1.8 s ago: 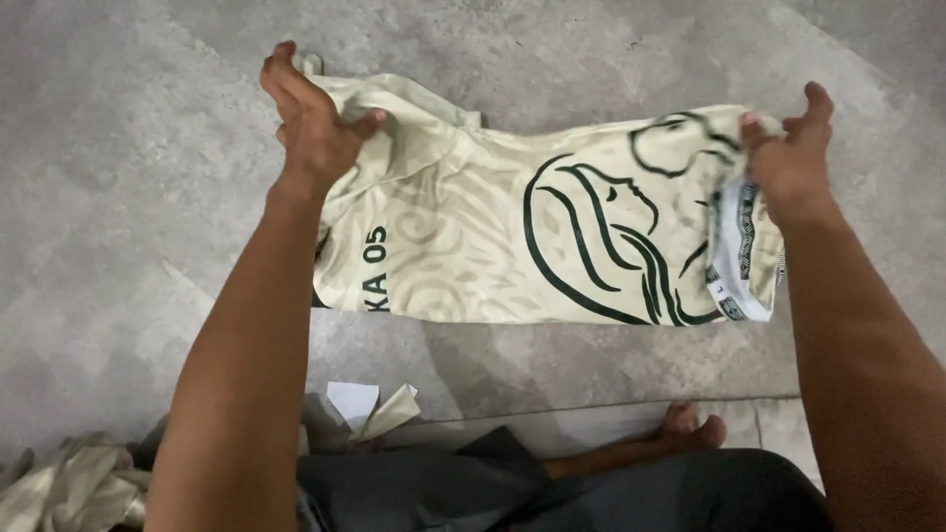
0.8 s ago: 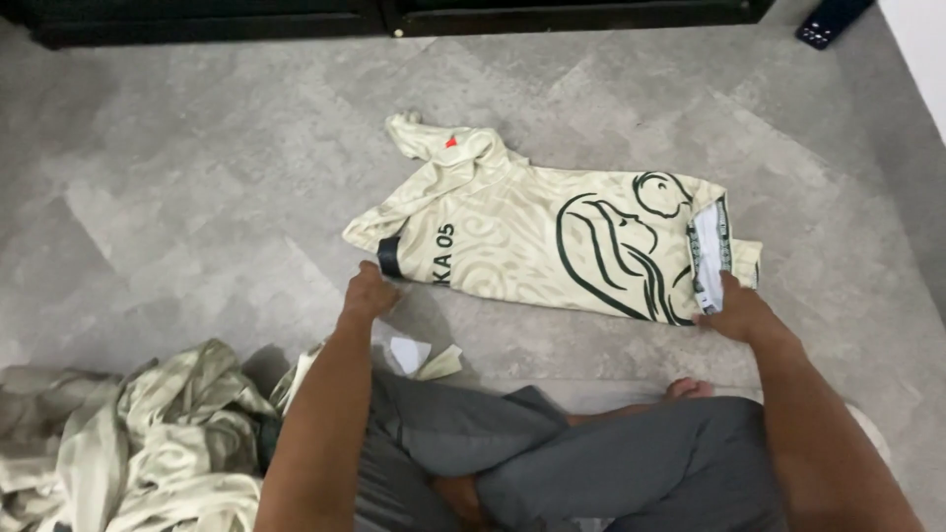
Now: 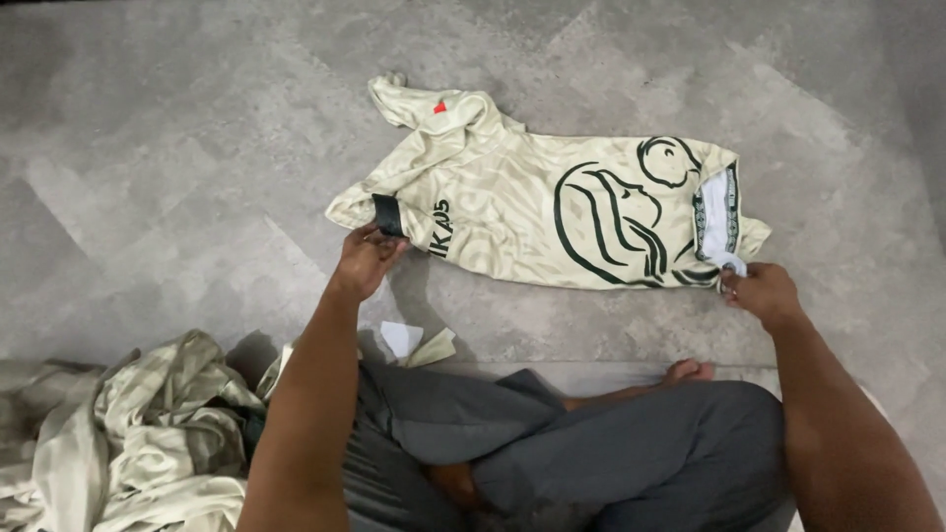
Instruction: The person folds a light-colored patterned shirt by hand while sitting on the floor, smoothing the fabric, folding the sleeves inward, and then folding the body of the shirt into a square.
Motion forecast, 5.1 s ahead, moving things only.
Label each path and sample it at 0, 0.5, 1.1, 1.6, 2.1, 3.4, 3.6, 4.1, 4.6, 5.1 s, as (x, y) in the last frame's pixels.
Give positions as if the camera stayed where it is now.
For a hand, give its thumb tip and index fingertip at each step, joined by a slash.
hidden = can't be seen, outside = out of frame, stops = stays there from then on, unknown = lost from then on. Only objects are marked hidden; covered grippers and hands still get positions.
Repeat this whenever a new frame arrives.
cream patterned shirt with dark collar: (544, 210) (550, 207) (548, 207) (544, 216) (539, 237) (536, 243) (550, 251) (548, 270) (539, 258) (563, 263)
left hand: (377, 232)/(383, 231) (411, 228)/(410, 225) (427, 235)/(433, 234) (400, 226)/(404, 226) (430, 285)/(427, 296) (446, 270)/(439, 263) (432, 273)/(417, 275) (408, 283)/(378, 258) (406, 238)/(417, 242) (415, 273)/(433, 267)
right hand: (722, 272)/(731, 278) (723, 289)/(750, 234) (737, 257)/(751, 274) (713, 279)/(737, 267) (697, 252)/(723, 229) (630, 252)/(642, 207) (662, 267)/(681, 225) (571, 236)/(580, 204) (554, 145)/(557, 145) (546, 214)/(550, 181)

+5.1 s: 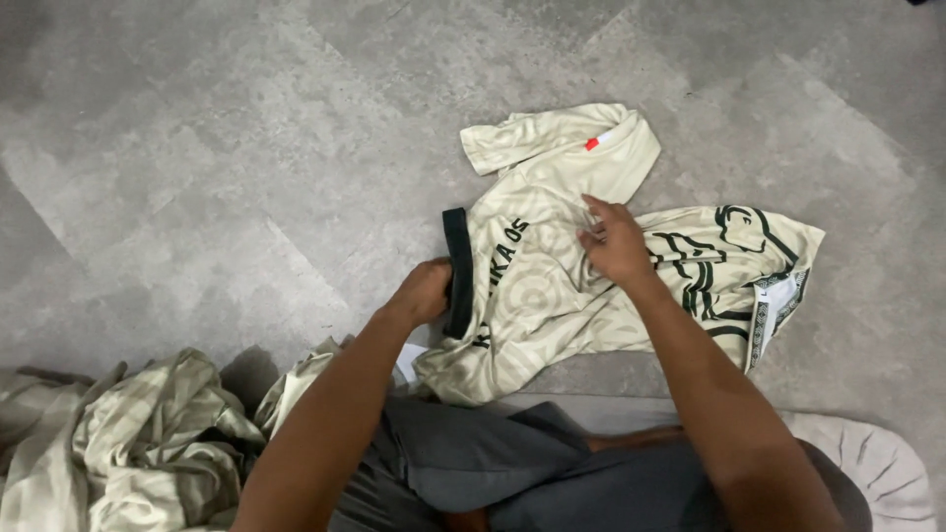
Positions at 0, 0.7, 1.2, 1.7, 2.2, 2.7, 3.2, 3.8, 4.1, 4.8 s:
cream patterned shirt with dark collar: (599, 288) (615, 273) (621, 275) (618, 271) (610, 269) (625, 277) (623, 292) (632, 290) (585, 245) (584, 230)
left hand: (437, 291)/(457, 284) (478, 283)/(485, 273) (403, 356)/(388, 347) (458, 319)/(440, 275) (440, 272)/(422, 266) (499, 328)/(475, 306) (519, 375)/(521, 352) (592, 262)/(599, 208) (531, 195)/(505, 148) (505, 275)/(506, 213)
right hand: (581, 232)/(587, 196) (560, 255)/(571, 216) (601, 237)/(625, 209) (569, 252)/(597, 229) (599, 238)/(615, 196) (743, 348)/(815, 304) (779, 360)/(824, 325) (749, 312)/(756, 273) (719, 249)/(728, 205) (694, 280)/(694, 240)

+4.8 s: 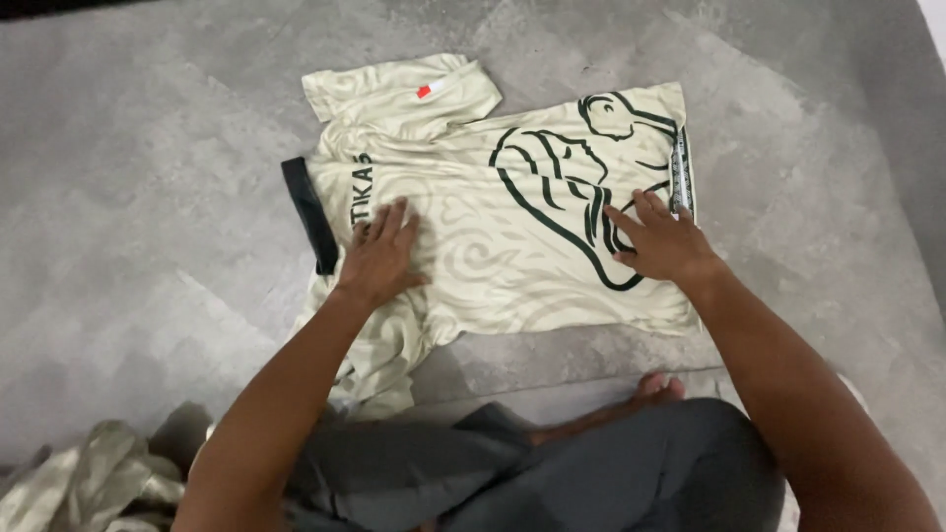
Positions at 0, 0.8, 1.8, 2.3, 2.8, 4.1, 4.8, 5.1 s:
cream patterned shirt with dark collar: (495, 222) (489, 234) (481, 239) (478, 235) (479, 229) (479, 226) (485, 224) (489, 216)
left hand: (424, 281)/(414, 218) (422, 341)/(420, 331) (440, 336)/(433, 329) (426, 328)/(419, 318) (432, 324)/(439, 308) (417, 304)/(411, 294) (420, 302)/(413, 290) (424, 301)/(419, 290)
right hand: (612, 253)/(608, 212) (525, 366)/(510, 327) (476, 339)/(472, 319) (494, 327)/(490, 324) (501, 330)/(490, 316) (547, 295)/(530, 279) (680, 327)/(684, 300) (645, 331)/(655, 302)

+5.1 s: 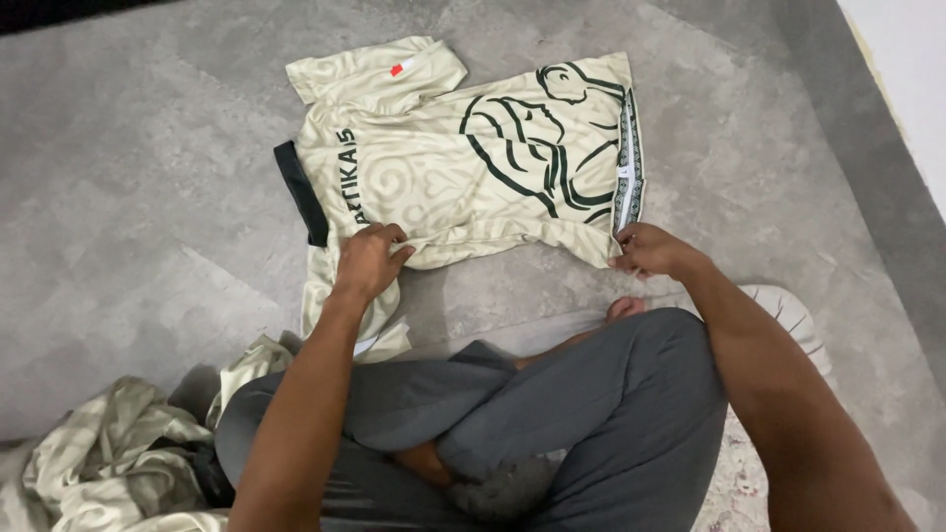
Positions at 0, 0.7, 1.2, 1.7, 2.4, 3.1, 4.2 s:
cream patterned shirt with dark collar: (461, 170) (461, 170) (459, 177) (459, 176) (461, 179) (468, 199) (439, 190)
left hand: (409, 249)/(404, 241) (401, 245)/(397, 239) (401, 251)/(395, 245) (402, 252)/(396, 246) (406, 279)/(406, 268) (418, 288)/(412, 282) (376, 287)/(349, 240)
right hand: (610, 264)/(618, 241) (654, 197)/(651, 190) (615, 266)/(640, 188) (614, 260)/(649, 188) (644, 252)/(640, 232) (657, 297)/(661, 280) (619, 226)/(604, 209)

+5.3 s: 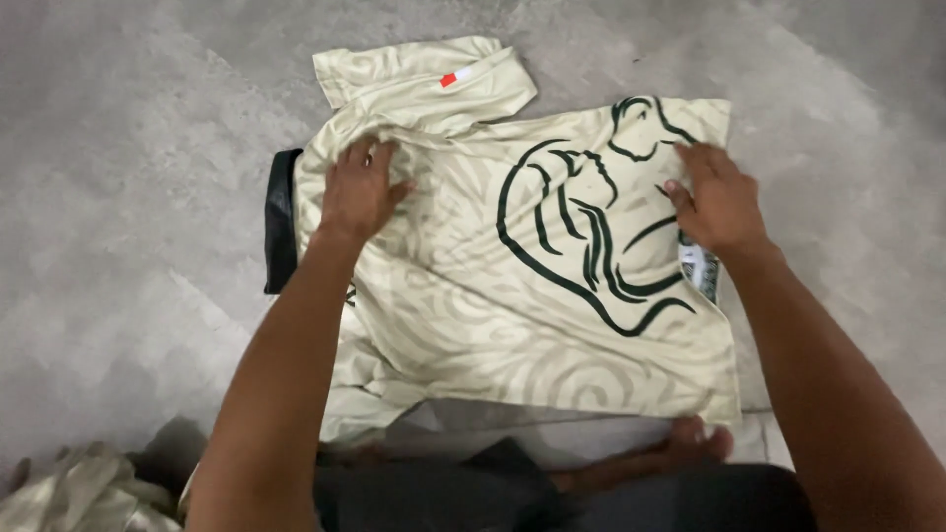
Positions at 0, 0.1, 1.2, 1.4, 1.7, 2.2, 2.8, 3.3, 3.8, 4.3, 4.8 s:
cream patterned shirt with dark collar: (503, 251) (506, 252) (510, 220) (504, 220) (518, 237) (519, 241) (509, 242) (512, 236) (503, 243) (498, 233) (500, 220)
left hand: (408, 187)/(392, 145) (414, 167)/(391, 120) (426, 235)/(420, 180) (396, 313)/(394, 269) (334, 346)/(326, 338) (330, 273)/(299, 258) (313, 262)/(320, 262) (308, 258)/(307, 251) (303, 242)/(275, 204) (284, 195)/(277, 174) (304, 152)/(293, 159)
right hand: (671, 182)/(677, 145) (652, 162)/(669, 121) (595, 243)/(598, 180) (606, 333)/(592, 273) (639, 328)/(629, 274) (501, 402)/(481, 342) (388, 407)/(375, 363) (392, 402)/(376, 367) (360, 418)/(348, 367) (361, 405)/(346, 356) (370, 401)/(353, 349)

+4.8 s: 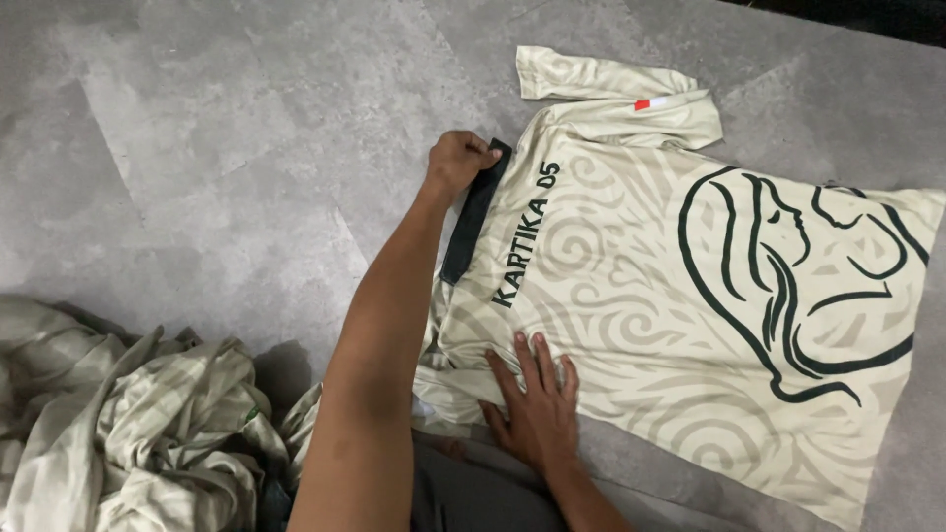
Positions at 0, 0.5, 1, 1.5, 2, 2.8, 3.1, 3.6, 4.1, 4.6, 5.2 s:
cream patterned shirt with dark collar: (673, 288) (674, 290) (674, 291) (674, 292) (677, 305) (672, 322) (672, 322) (689, 322) (680, 320) (677, 318) (669, 313)
left hand: (501, 156)/(487, 159) (495, 171)/(493, 146) (495, 187)/(500, 153) (516, 256)/(500, 192) (519, 252)/(500, 191) (506, 425)/(493, 389) (508, 464)/(508, 409) (502, 412)/(540, 381) (513, 442)/(528, 395) (508, 442)/(529, 400) (500, 442)/(526, 406)
right hand: (483, 403)/(490, 351) (482, 404)/(491, 352) (483, 405)/(490, 351) (482, 405)/(490, 356) (480, 412)/(490, 360) (775, 452)/(776, 406) (799, 487)/(828, 453) (836, 518)/(884, 485) (864, 519)/(860, 490) (857, 521)/(892, 508) (853, 516)/(877, 494)

